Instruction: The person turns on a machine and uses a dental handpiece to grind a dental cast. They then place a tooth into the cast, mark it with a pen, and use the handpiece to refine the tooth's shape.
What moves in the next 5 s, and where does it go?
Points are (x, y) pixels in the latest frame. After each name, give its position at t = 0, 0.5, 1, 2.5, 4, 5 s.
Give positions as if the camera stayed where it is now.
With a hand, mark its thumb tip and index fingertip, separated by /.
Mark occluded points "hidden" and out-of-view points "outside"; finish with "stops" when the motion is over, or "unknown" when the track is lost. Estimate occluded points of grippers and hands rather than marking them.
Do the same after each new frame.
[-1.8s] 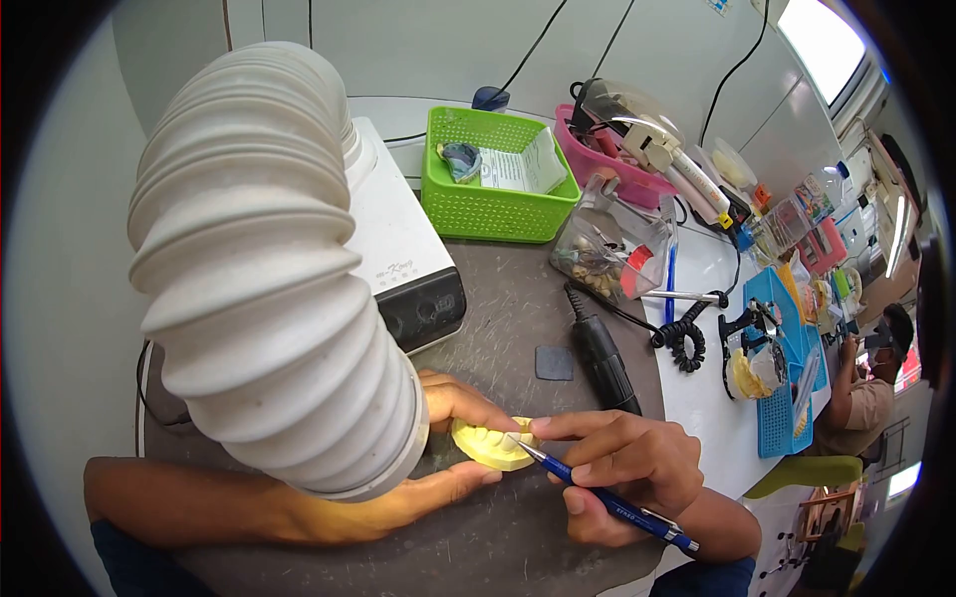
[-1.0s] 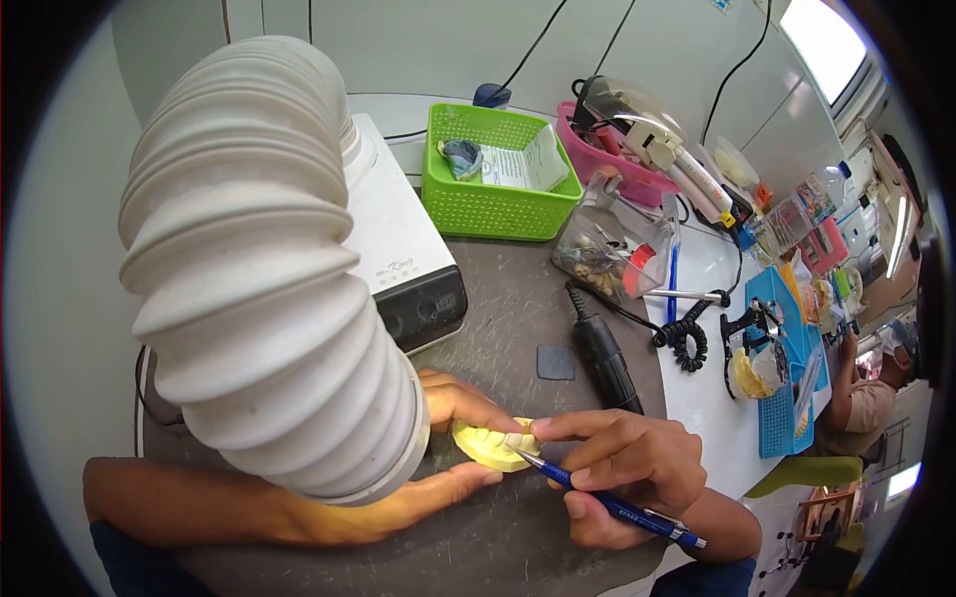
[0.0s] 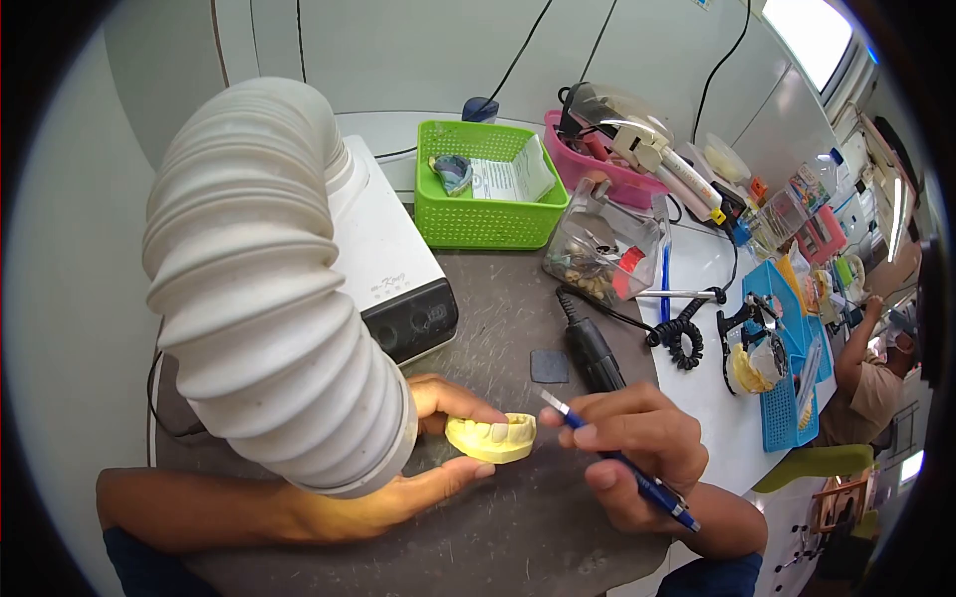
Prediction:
yellow dental cast: (491, 439) (505, 430) (518, 416) (477, 440) stops
blue pen with silver tip: (620, 461) (605, 433) (610, 414) (610, 509) (591, 510) (591, 512)
small white artificial tooth: (499, 433) (496, 424) (502, 424) (493, 458) stops
right hand: (573, 473)/(583, 441) (527, 450)/(550, 395) (547, 413)/(559, 361) (561, 501)/(581, 473) (544, 499)/(566, 478) (535, 501)/(563, 489)

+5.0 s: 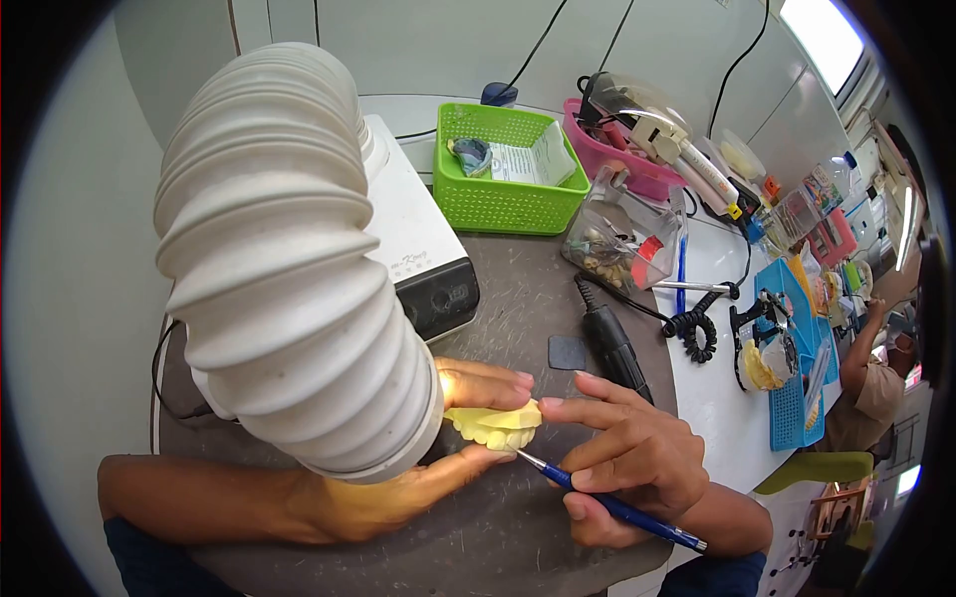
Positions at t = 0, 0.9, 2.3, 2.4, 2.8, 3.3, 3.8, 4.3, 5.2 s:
blue pen with silver tip: (611, 501) (611, 500) (613, 497) (612, 496) (613, 499) (637, 492) (603, 505) (569, 529) (571, 524)
left hand: (488, 458)/(521, 402) (487, 456)/(523, 400) (491, 458)/(526, 404) (492, 457)/(529, 403) (490, 456)/(527, 404) (492, 461)/(498, 399) (509, 465)/(493, 397) (515, 460)/(502, 396) (500, 463)/(490, 401)
right hand: (554, 489)/(584, 477) (558, 489)/(587, 483) (558, 482)/(586, 479) (558, 480)/(588, 478) (556, 485)/(585, 479) (572, 476)/(606, 444) (542, 484)/(569, 458) (521, 496)/(542, 487) (522, 490)/(544, 479)

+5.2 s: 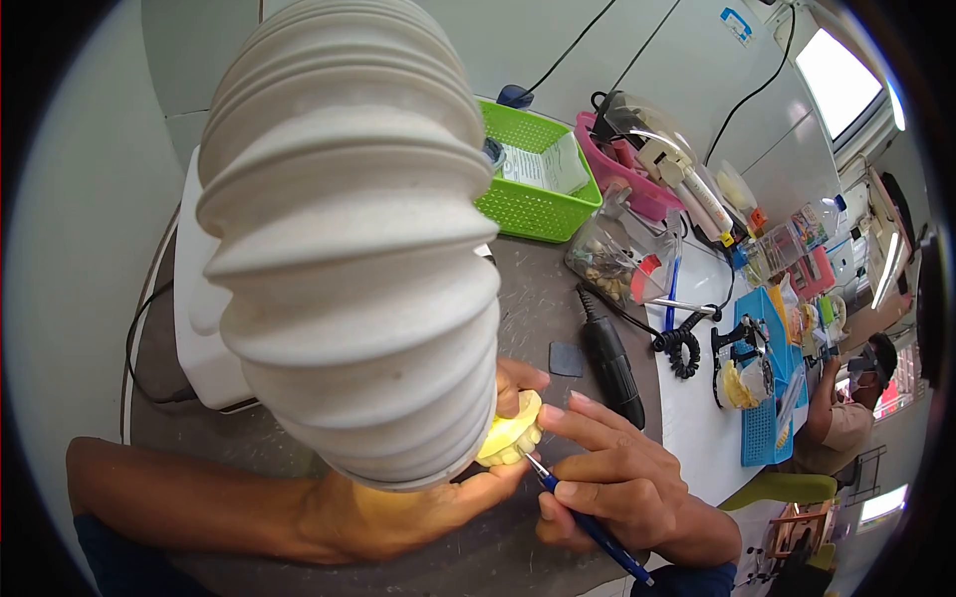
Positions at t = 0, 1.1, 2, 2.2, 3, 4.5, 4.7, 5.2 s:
yellow dental cast: (509, 428) (503, 420) (522, 436) (522, 418) (539, 407) (567, 361) stops
blue pen with silver tip: (589, 524) (684, 373) (531, 408) (501, 413) stops
black dental handpiece with coiled cord: (611, 372) (611, 372) (611, 372) (611, 372) (611, 372) (673, 365) (722, 433) (624, 528)
small white artificial tooth: (512, 454) (515, 438) hidden hidden hidden (514, 439) (486, 441) (491, 433)
left hand: (510, 465)/(513, 403) (507, 459)/(512, 398) (517, 472)/(554, 450) (516, 474)/(557, 444) (509, 452)/(502, 378) (502, 452)/(499, 430) (479, 457)/(493, 422) (473, 443)/(487, 407)
right hand: (532, 492)/(561, 481) (618, 389)/(638, 380) (551, 464)/(537, 370) (543, 479)/(518, 376) (527, 457)/(547, 357) (659, 418)/(658, 441) (645, 452)/(638, 439) (519, 495)/(579, 455)

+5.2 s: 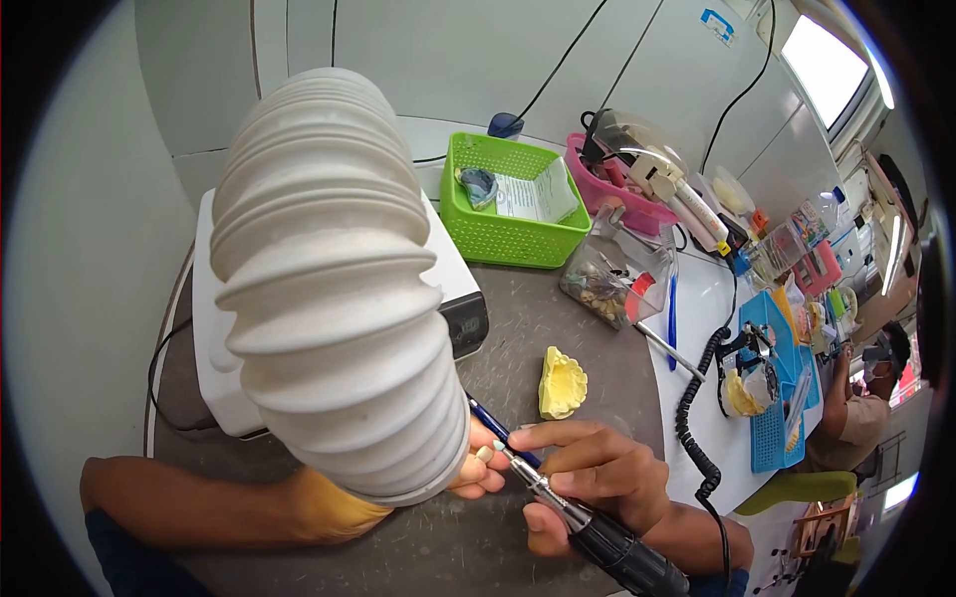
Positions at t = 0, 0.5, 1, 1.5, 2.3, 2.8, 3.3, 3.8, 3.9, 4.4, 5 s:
black dental handpiece with coiled cord: (605, 540) (587, 539) (581, 539) (577, 541) stops
right hand: (511, 510)/(561, 473) (496, 503)/(543, 478) (491, 504)/(538, 478) (491, 504)/(538, 475) (490, 505)/(535, 479) (489, 510)/(531, 484) (487, 510)/(530, 481) (488, 514)/(530, 483) (489, 515)/(530, 484) (491, 519)/(534, 488) (489, 516)/(533, 479)

